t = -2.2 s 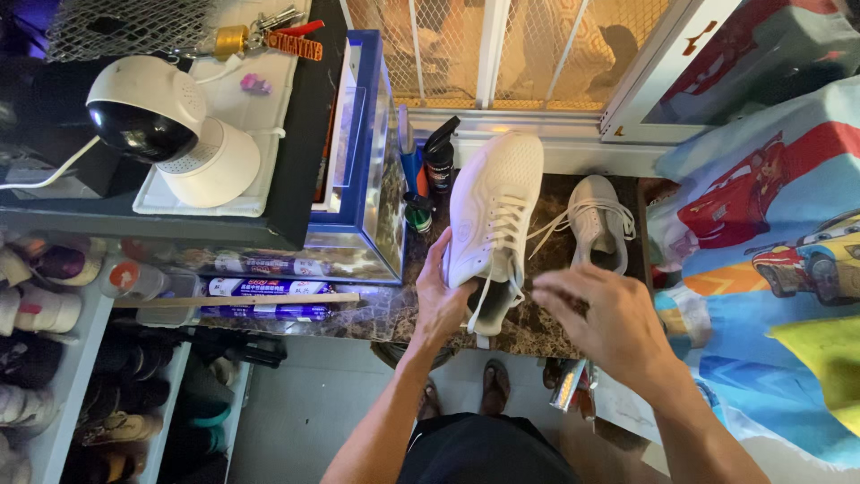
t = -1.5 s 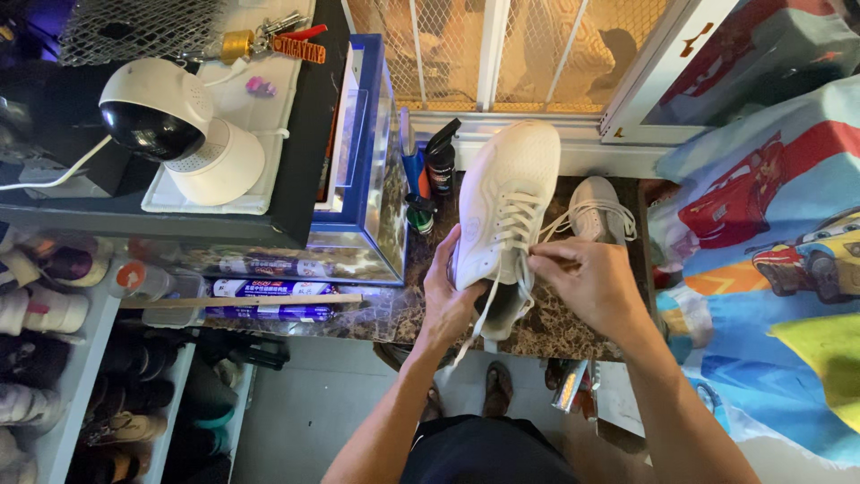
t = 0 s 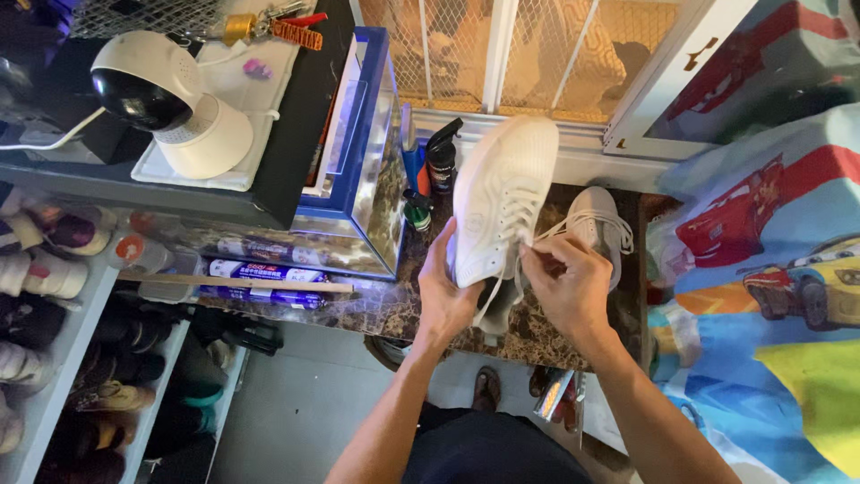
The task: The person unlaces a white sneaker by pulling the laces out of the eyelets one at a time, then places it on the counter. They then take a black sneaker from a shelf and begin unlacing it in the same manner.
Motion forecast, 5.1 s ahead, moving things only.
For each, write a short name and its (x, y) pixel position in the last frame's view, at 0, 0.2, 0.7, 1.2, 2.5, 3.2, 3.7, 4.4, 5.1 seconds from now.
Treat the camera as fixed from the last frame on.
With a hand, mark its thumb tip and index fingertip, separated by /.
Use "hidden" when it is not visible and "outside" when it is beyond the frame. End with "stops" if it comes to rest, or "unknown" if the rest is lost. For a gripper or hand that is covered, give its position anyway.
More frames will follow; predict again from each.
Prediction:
white sneaker: (501, 218) (496, 217) (490, 223) (459, 245) (451, 251) (475, 227) (474, 228) (468, 232) (472, 235)
white shoelace: (517, 235) (524, 242) (504, 243) (486, 259) (532, 227) (486, 229) (483, 240) (481, 241) (494, 239)
left hand: (480, 271)/(450, 221) (481, 271)/(446, 222) (468, 285)/(444, 227) (450, 292)/(415, 250) (438, 304)/(409, 254) (461, 288)/(429, 234) (461, 283)/(430, 232) (451, 288)/(423, 234) (460, 276)/(425, 235)
right hand: (527, 250)/(533, 245) (568, 231)/(564, 243) (517, 275)/(524, 252) (555, 229)/(543, 257) (716, 167)/(704, 179) (484, 262)/(476, 251) (493, 240)/(486, 222) (514, 252)/(490, 212) (541, 226)/(531, 196)

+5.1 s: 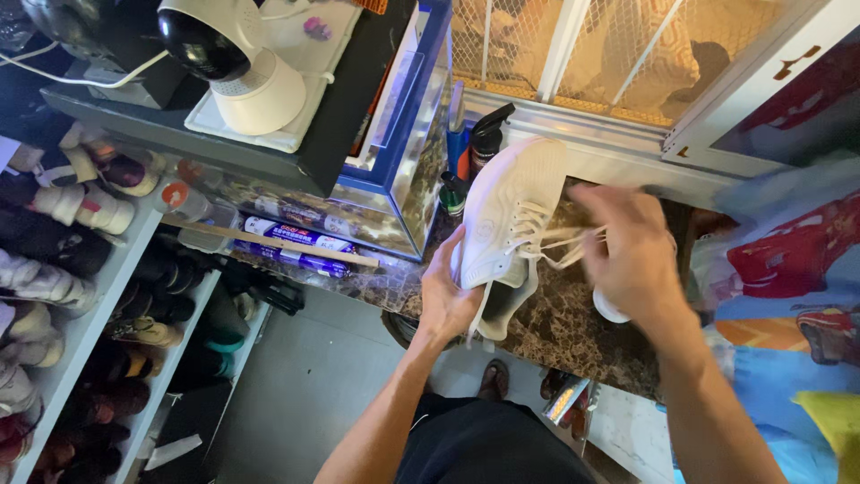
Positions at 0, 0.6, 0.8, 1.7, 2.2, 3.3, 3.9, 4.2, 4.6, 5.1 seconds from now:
white sneaker: (508, 231) (493, 232) (490, 227) (506, 206) (513, 206) (512, 211) (453, 214) (466, 196) (488, 191) (504, 195)
white shoelace: (533, 238) (579, 239) (522, 257) (523, 231) (533, 224) (523, 232) (521, 235) (486, 248) (498, 214) (516, 196)
left hand: (491, 271)/(459, 226) (465, 286)/(448, 229) (462, 287)/(445, 228) (483, 275)/(455, 216) (489, 277)/(462, 214) (483, 279)/(463, 217) (440, 278)/(417, 226) (453, 265)/(426, 210) (466, 270)/(446, 204) (480, 267)/(453, 206)
right hand: (586, 230)/(580, 198) (793, 186)/(795, 196) (689, 243)/(685, 241) (493, 347)/(495, 344) (553, 244)/(557, 221) (534, 257)/(539, 252) (791, 226)/(777, 226) (721, 322)/(724, 301) (523, 283)/(525, 263) (509, 233)/(500, 217)

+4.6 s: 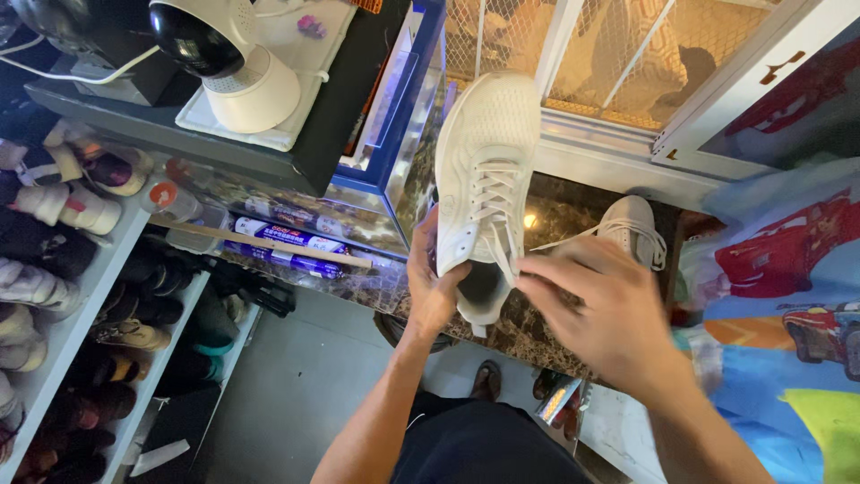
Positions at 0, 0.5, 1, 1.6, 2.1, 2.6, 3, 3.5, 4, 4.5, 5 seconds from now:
white sneaker: (485, 192) (502, 197) (496, 207) (500, 211) (506, 207) (506, 210) (493, 212) (502, 210) (476, 214) (486, 207) (492, 200)
white shoelace: (496, 215) (514, 197) (517, 213) (529, 213) (520, 226) (519, 224) (543, 211) (521, 220) (529, 229) (504, 224) (515, 216)
left hand: (463, 271)/(443, 205) (476, 268)/(451, 207) (472, 270)/(450, 211) (474, 273)/(452, 213) (488, 269)/(457, 213) (490, 267)/(458, 213) (476, 266)/(446, 211) (482, 263)/(449, 211) (455, 267)/(429, 212) (465, 265)/(437, 213) (474, 261)/(439, 209)
right hand: (520, 283)/(523, 264) (507, 234)/(498, 219) (552, 230)/(536, 199) (589, 171)/(587, 164) (526, 247)/(490, 218) (514, 238)/(515, 223) (684, 143)/(683, 149) (529, 242)/(531, 220) (811, 155)/(796, 167) (576, 240)/(582, 222) (527, 263)/(529, 266)

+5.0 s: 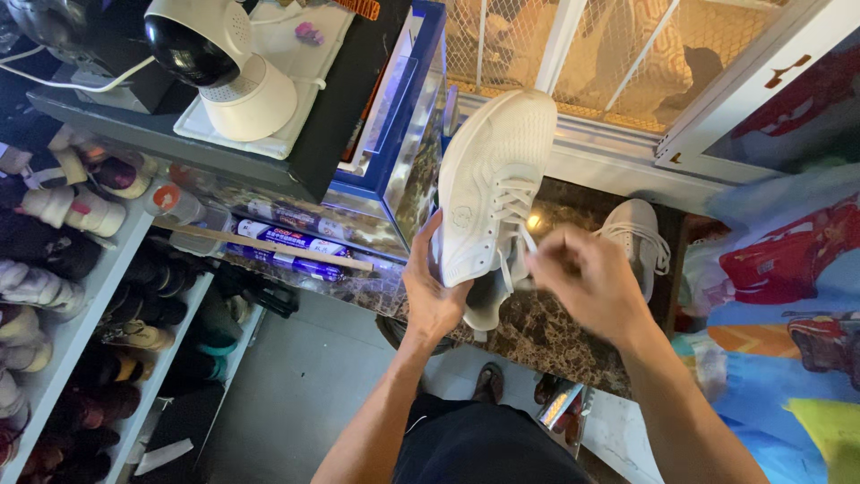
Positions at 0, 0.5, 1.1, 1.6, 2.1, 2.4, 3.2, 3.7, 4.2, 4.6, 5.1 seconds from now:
white sneaker: (492, 202) (487, 197) (493, 209) (496, 206) (483, 206) (478, 206) (478, 210) (474, 216) (477, 218) (495, 221) (497, 223)
white shoelace: (515, 218) (502, 230) (515, 223) (524, 245) (545, 240) (561, 224) (497, 229) (492, 234) (492, 217) (517, 222) (515, 222)
left hand: (474, 263)/(439, 210) (473, 260)/(438, 209) (478, 258)/(437, 212) (477, 252)/(439, 206) (473, 244)/(431, 205) (461, 247)/(431, 208) (459, 269)/(433, 217) (451, 282)/(429, 225) (456, 283)/(430, 229) (471, 280)/(445, 223) (476, 279)/(448, 226)
right hand: (527, 265)/(529, 268) (532, 274)/(538, 268) (520, 229)/(518, 236) (615, 296)/(575, 253) (722, 304)/(695, 268) (680, 332)/(668, 302) (521, 250)/(521, 235) (584, 174)/(583, 177) (489, 239)/(482, 220) (542, 209)/(535, 181) (521, 234)/(522, 225)

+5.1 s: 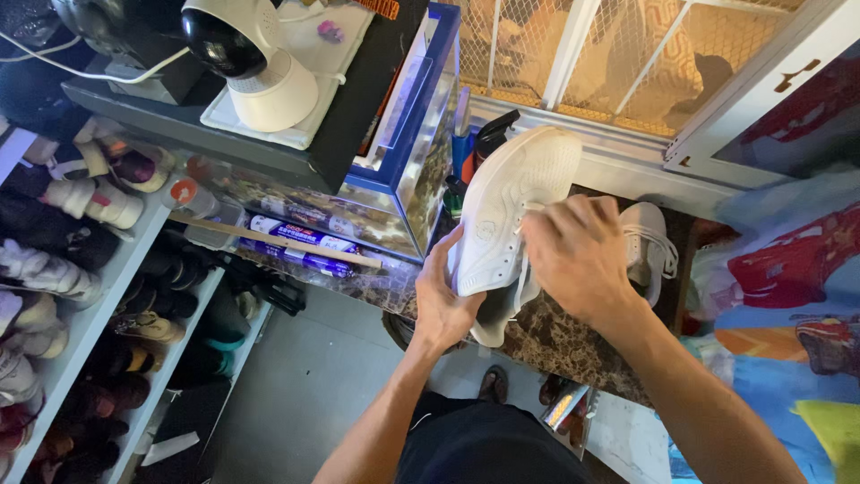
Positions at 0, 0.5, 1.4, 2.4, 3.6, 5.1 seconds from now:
white sneaker: (508, 225) (509, 226) (500, 226) (477, 224) (497, 206) (482, 226)
white shoelace: (527, 223) (538, 228) (529, 228) (518, 225) (520, 221) (500, 243)
left hand: (486, 279)/(459, 226) (488, 278)/(459, 226) (475, 281)/(450, 227) (451, 289)/(432, 229) (483, 265)/(445, 217) (466, 275)/(437, 239)
right hand: (532, 236)/(533, 227) (589, 215)/(583, 176) (596, 229)/(587, 194) (738, 250)/(745, 256) (530, 231)/(544, 217) (645, 157)/(633, 181)

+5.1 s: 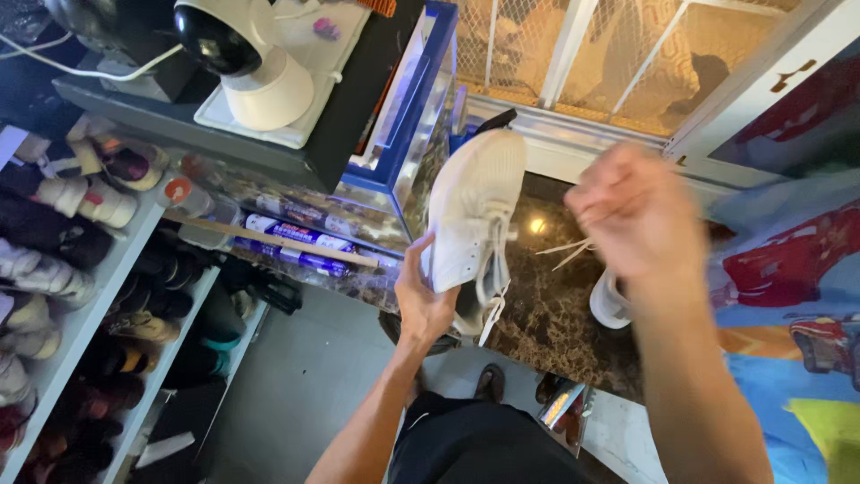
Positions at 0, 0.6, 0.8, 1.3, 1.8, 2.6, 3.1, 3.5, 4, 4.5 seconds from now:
white sneaker: (476, 225) (485, 218) (483, 226) (484, 217) (493, 217) (484, 215) (501, 216) (506, 219) (505, 231) (500, 227)
white shoelace: (494, 242) (505, 235) (520, 235) (503, 237) (511, 230) (509, 223) (533, 212) (530, 214) (545, 218) (520, 226)
left hand: (461, 274)/(431, 238) (464, 282)/(443, 233) (468, 279)/(441, 237) (464, 283)/(441, 232) (475, 277)/(449, 229) (472, 270)/(441, 229) (491, 274)/(454, 228) (487, 274)/(459, 229) (489, 280)/(459, 237) (484, 280)/(452, 236)
right hand: (637, 155)/(625, 179) (521, 233)/(519, 221) (560, 219)/(566, 204) (541, 236)/(536, 208) (528, 231)/(525, 221) (531, 243)/(532, 233) (569, 186)/(570, 181) (548, 225)/(527, 202) (602, 189)/(608, 170) (524, 236)/(513, 219)

